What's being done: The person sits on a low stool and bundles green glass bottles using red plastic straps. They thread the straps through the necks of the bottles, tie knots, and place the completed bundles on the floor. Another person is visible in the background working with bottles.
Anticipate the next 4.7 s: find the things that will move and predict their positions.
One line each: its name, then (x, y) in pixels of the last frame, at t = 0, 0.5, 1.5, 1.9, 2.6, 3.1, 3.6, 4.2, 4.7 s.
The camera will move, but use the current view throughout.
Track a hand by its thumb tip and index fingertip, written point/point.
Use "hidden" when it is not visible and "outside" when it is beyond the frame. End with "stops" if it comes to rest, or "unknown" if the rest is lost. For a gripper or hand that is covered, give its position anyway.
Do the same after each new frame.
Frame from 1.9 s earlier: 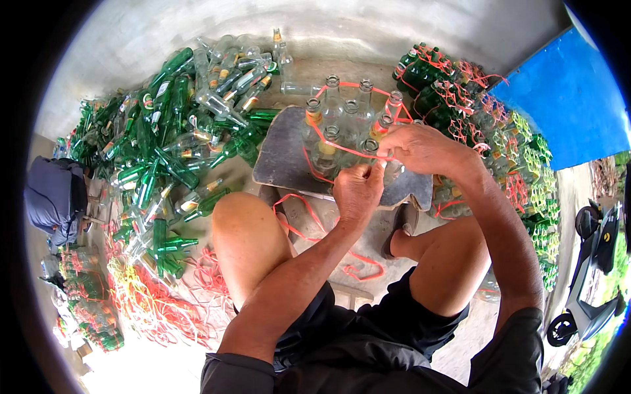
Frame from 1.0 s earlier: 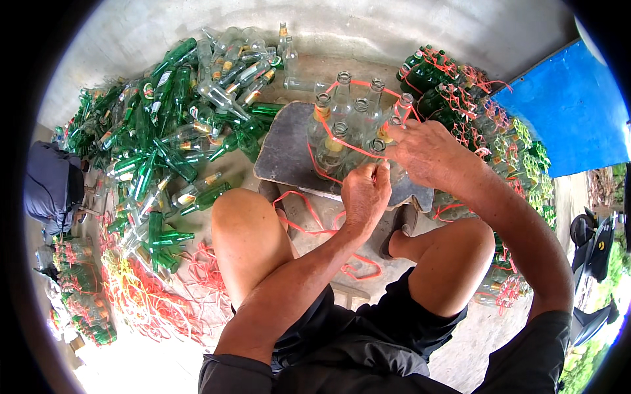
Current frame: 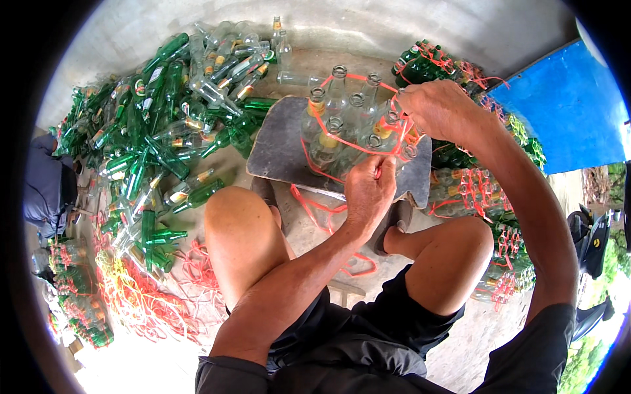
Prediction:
red plastic strap: (383, 154) (384, 152) (385, 156) (378, 156) (373, 155) (377, 144) (366, 145) (361, 147) (357, 148)
left hand: (391, 158)/(390, 168) (389, 159)/(389, 169) (385, 170)/(390, 181) (376, 169)/(378, 178) (365, 170)/(363, 176) (369, 130)/(359, 133) (348, 123)/(345, 124) (340, 134)/(335, 134) (347, 140)/(347, 139)
right hand: (418, 113)/(419, 110) (405, 107)/(403, 105) (391, 100)/(386, 103) (396, 157)/(399, 148) (389, 154)/(395, 149) (390, 152)/(390, 148) (392, 151)/(389, 141) (388, 162)/(377, 149) (390, 163)/(378, 150)

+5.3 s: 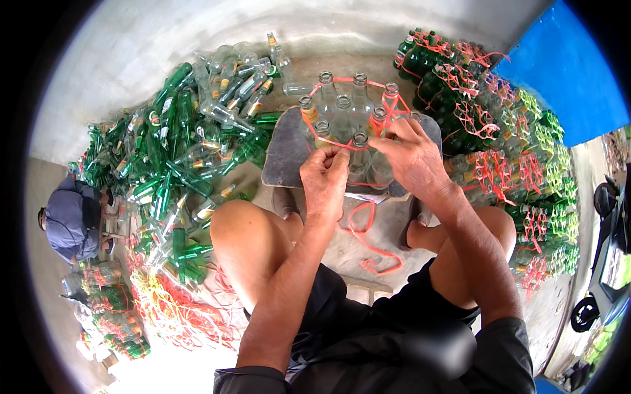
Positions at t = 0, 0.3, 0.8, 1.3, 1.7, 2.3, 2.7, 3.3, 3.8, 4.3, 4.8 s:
left hand: (346, 152)/(346, 151) (347, 150)/(348, 152) (344, 145)/(344, 153) (340, 141)/(344, 157) (342, 142)/(345, 157) (344, 142)/(346, 149) (347, 141)/(352, 148) (346, 137)/(352, 150) (348, 139)/(356, 150) (348, 139)/(357, 148) (337, 147)/(347, 154)
right hand: (395, 152)/(375, 141) (391, 148)/(376, 139) (382, 127)/(360, 119) (363, 131)/(345, 141) (366, 131)/(354, 140) (377, 113)/(376, 111) (368, 94)/(370, 94) (362, 88)/(361, 86) (352, 84)/(353, 83) (350, 84)/(343, 93) (354, 90)/(350, 98)

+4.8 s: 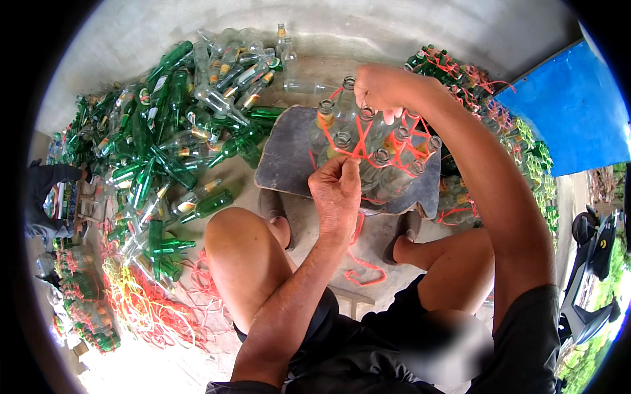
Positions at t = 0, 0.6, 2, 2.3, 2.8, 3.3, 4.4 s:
red plastic strap: (359, 156) (352, 155) (343, 148) (343, 147) (339, 148) (336, 147) (337, 141)
left hand: (352, 159)/(360, 168) (342, 161)/(345, 164) (331, 123)/(325, 122) (322, 128)/(319, 128) (324, 139)/(322, 141) (326, 138)/(329, 139) (326, 136)/(323, 141)
right hand: (374, 102)/(368, 108) (373, 158)/(376, 158) (370, 163)/(366, 155) (369, 159)/(368, 151) (370, 161)/(376, 147) (387, 141)/(386, 133) (359, 129)/(338, 130)

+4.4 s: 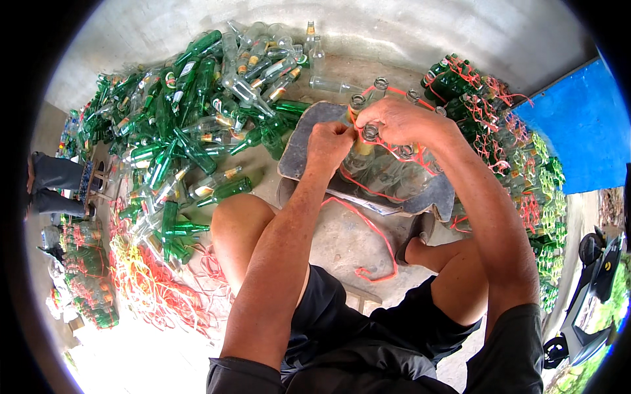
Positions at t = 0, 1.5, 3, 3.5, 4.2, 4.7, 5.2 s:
bundle of clear glass bottles: (391, 144) (391, 144) (394, 141) (394, 139) (394, 140) (406, 140) (406, 142)
red plastic strap: (363, 138) (371, 137) (368, 130) (363, 124) (362, 126) (386, 159) (387, 159)
left hand: (352, 132)/(349, 137) (354, 128)/(354, 129) (346, 114)/(353, 92) (344, 111)/(350, 91) (340, 115)/(349, 97) (372, 160)/(375, 143) (374, 162)/(374, 144)
right hand: (385, 127)/(365, 127) (414, 111)/(416, 110) (423, 131)/(428, 127) (426, 178)/(436, 160) (430, 170)/(438, 155) (460, 140)/(455, 119) (415, 171)/(423, 157)

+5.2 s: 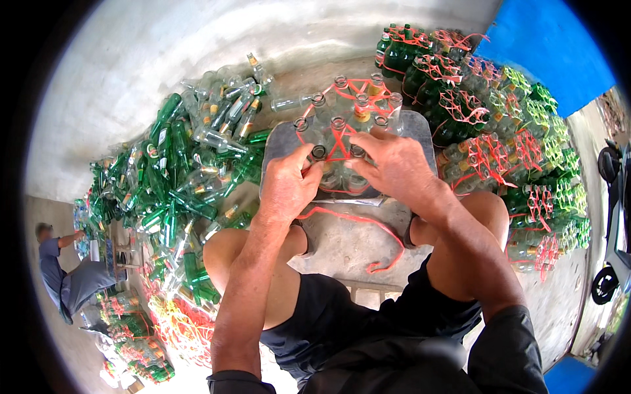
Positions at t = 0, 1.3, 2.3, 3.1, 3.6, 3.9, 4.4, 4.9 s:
red plastic strap: (330, 158) (328, 149) (315, 153) (319, 150) (322, 148) (324, 147) stops
left hand: (319, 165)/(313, 149) (314, 136)/(303, 134) (306, 153)/(307, 152) (316, 149)/(316, 152) (317, 149)/(320, 152) (322, 145)/(323, 150) (326, 137)/(326, 144) (319, 140)/(323, 148)
right hand: (356, 159)/(360, 142) (351, 159)/(354, 145) (353, 158)/(356, 144) (334, 131)/(320, 131) (333, 135)/(317, 139) (338, 137)/(322, 142) (339, 132)/(338, 132) (356, 123)/(359, 121)

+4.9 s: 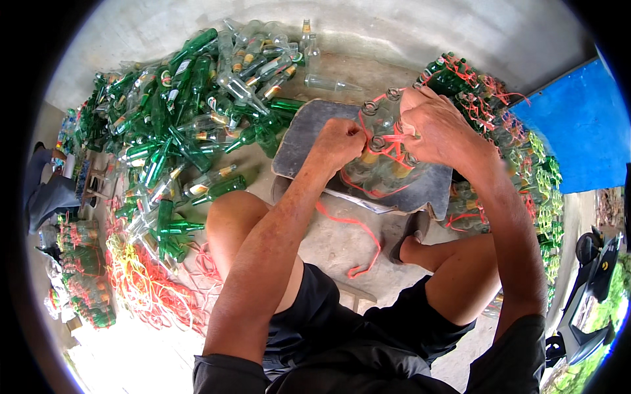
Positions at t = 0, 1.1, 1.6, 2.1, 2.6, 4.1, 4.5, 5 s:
bundle of clear glass bottles: (394, 142) (394, 142) (392, 139) (400, 136) (401, 133) stops
red plastic strap: (375, 143) (375, 141) (366, 136) (361, 133) (356, 125) (391, 163) (393, 163) (414, 165)
left hand: (366, 134)/(364, 143) (360, 131)/(363, 136) (355, 130)/(356, 102) (349, 129)/(354, 97) (344, 116)/(353, 96) (383, 170)/(384, 158) (383, 170)/(388, 159) (409, 179)/(412, 167)
right hand: (416, 135)/(419, 134) (417, 115)/(417, 114) (419, 125)/(417, 122) (396, 168)/(409, 154) (389, 164)/(406, 155) (431, 179)/(437, 160) (408, 181)/(421, 168) (430, 172)/(438, 159)

